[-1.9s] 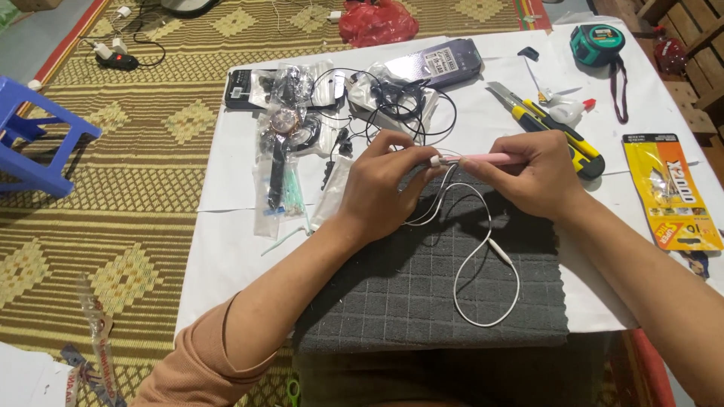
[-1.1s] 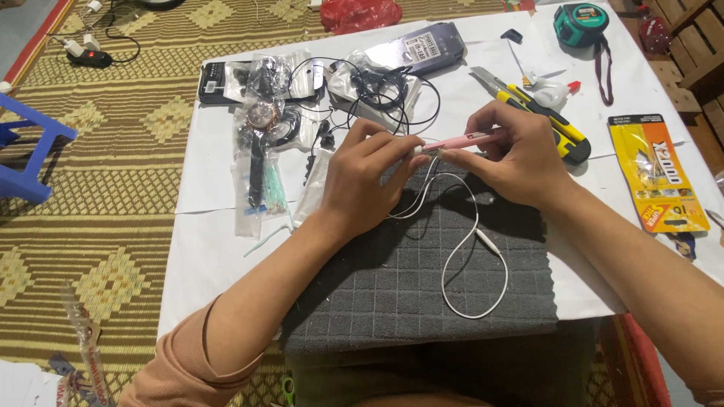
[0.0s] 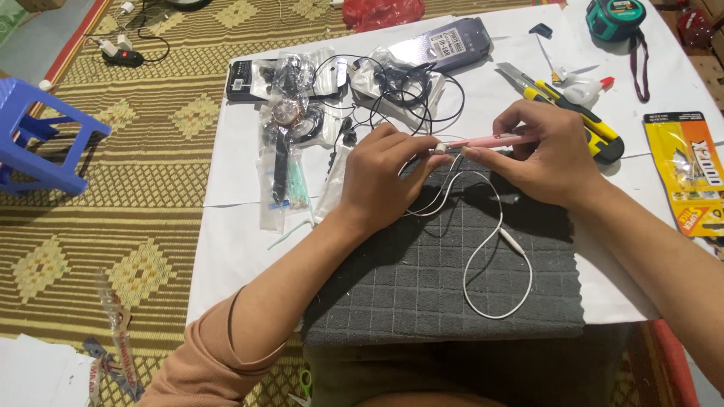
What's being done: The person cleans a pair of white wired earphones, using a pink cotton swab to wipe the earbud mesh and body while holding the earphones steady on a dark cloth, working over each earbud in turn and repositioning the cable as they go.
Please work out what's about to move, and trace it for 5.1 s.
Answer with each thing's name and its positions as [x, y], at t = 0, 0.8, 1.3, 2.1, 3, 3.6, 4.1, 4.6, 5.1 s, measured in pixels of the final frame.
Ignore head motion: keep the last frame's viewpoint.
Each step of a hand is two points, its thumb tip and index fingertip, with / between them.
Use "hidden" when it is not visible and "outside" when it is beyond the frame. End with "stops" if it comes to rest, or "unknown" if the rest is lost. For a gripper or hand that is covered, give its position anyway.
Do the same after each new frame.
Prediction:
pink pen-shaped tool: [489, 142] [495, 146] [499, 148] [492, 148] [489, 149] [490, 148] [484, 152] [483, 155] [480, 156]
left hand: [445, 158]/[435, 146] [442, 155]/[439, 145] [447, 157]/[444, 153] [454, 162]/[443, 108] [448, 149]/[441, 151] [445, 154]/[439, 151] [436, 151]/[431, 146] [444, 152]/[437, 159] [441, 147]/[438, 147]
right hand: [469, 154]/[496, 140] [476, 154]/[496, 155] [476, 154]/[495, 160] [471, 150]/[488, 158] [464, 146]/[485, 165] [467, 148]/[487, 162] [462, 153]/[479, 164] [460, 158]/[476, 166] [458, 156]/[475, 169]

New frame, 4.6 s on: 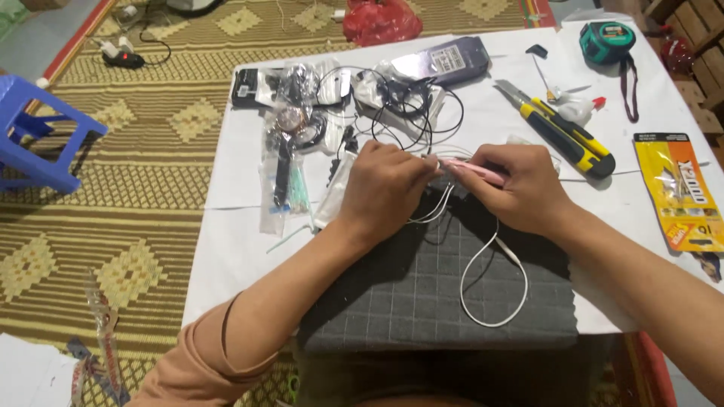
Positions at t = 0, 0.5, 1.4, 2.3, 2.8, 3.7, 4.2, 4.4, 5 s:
left hand: [440, 165]/[432, 171] [437, 161]/[434, 160] [437, 165]/[440, 162] [436, 160]/[429, 160] stops

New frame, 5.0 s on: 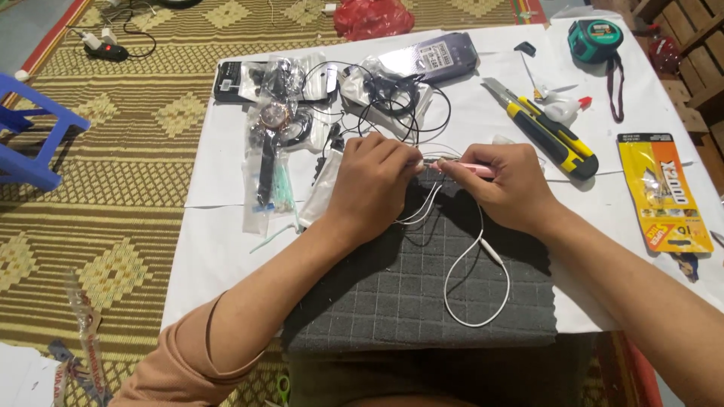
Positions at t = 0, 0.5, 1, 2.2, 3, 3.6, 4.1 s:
pink pen-shaped tool: [466, 168] [463, 167] [464, 168] [449, 163] [452, 164] [462, 161] [474, 160]
left hand: [420, 163]/[417, 159] [422, 162]/[419, 159] [427, 161]/[424, 158] [426, 160]/[427, 158] [427, 161]/[430, 151] [421, 156]/[417, 148] [419, 155]/[415, 148]
right hand: [444, 166]/[460, 182] [442, 165]/[459, 181] [443, 160]/[459, 181] [453, 151]/[458, 183] [461, 144]/[454, 185] [448, 159]/[460, 182] [452, 152]/[469, 182]

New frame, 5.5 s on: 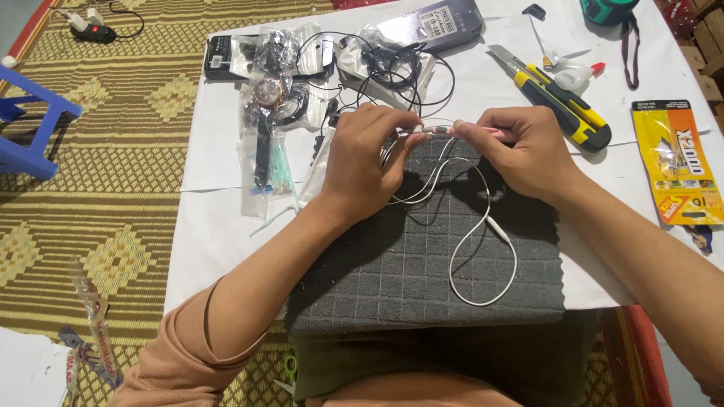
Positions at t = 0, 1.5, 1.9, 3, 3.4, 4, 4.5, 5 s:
white wired earphones: [438, 173] [434, 176] [435, 172] [434, 167] [438, 157] [439, 151] [442, 148] [440, 144]
pink pen-shaped tool: [484, 132] [475, 139] [476, 139] [477, 133] [480, 128] [481, 120] stops
left hand: [424, 134]/[421, 124] [425, 143]/[419, 138] [427, 146]/[423, 141] [426, 134]/[422, 128] [427, 126]/[432, 115] [424, 118]/[427, 102] [425, 112]/[426, 96] [423, 115]/[424, 101]
right hand: [459, 124]/[477, 156] [451, 138]/[472, 161] [454, 139]/[474, 162] [453, 132]/[472, 157] [453, 129]/[468, 151] [458, 120]/[475, 142] stops

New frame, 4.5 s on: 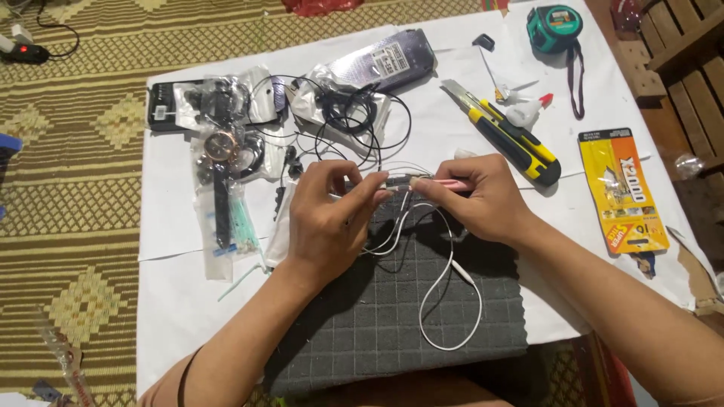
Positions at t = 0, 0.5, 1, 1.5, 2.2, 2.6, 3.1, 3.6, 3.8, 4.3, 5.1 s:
pink pen-shaped tool: [441, 184] [438, 183] [438, 186] [440, 184] [440, 191] [435, 193] [412, 195] stops
left hand: [385, 186]/[384, 172] [383, 189]/[383, 178] [380, 193]/[387, 182] [380, 192]/[384, 184] [374, 204]/[373, 197] [375, 209]/[374, 196] [379, 202]/[382, 189] [377, 201]/[384, 187] [380, 194]/[381, 181] [382, 204]/[382, 192] [387, 200]/[386, 188]
right hand: [416, 185]/[435, 206] [414, 183]/[435, 205] [414, 187]/[433, 208] [416, 184]/[434, 204] [412, 193]/[431, 211] [415, 195]/[435, 215] [412, 185]/[432, 215] [415, 180]/[416, 211] [411, 187]/[417, 213] stops

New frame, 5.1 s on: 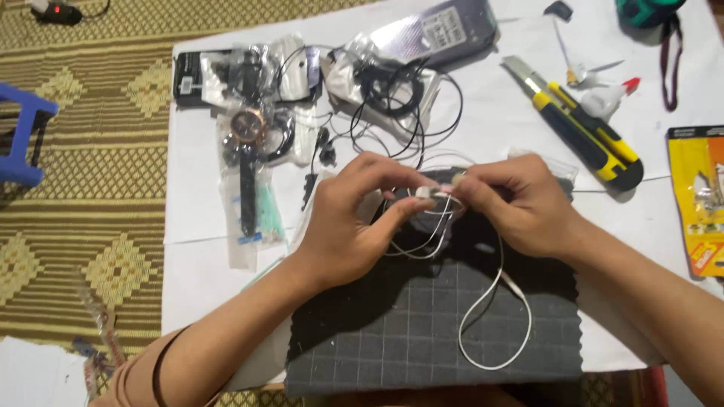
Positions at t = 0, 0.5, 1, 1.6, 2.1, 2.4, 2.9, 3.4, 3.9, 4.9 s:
white wired earphones: [446, 226] [443, 225] [438, 234] [436, 240] [444, 228] [444, 227] [442, 230] stops
pink pen-shaped tool: [450, 189] [469, 186] [457, 205] [453, 221] [465, 194] [458, 195] [445, 197] [446, 206] [445, 200] [462, 199]
left hand: [426, 198]/[426, 183] [412, 200]/[406, 197] [418, 205]/[420, 201] [424, 194]/[420, 215] [414, 193]/[409, 196] [417, 200]/[406, 197] [415, 199]/[421, 181] [411, 195]/[404, 172] [412, 196]/[408, 193] [411, 194]/[410, 196]
right hand: [456, 178]/[457, 215] [443, 200]/[446, 195] [444, 207]/[434, 195] [435, 222]/[439, 213] [449, 206]/[447, 187] [462, 192]/[456, 197] [450, 196]/[444, 199] [448, 208]/[445, 208] [450, 201]/[444, 206] [442, 200]/[448, 190]

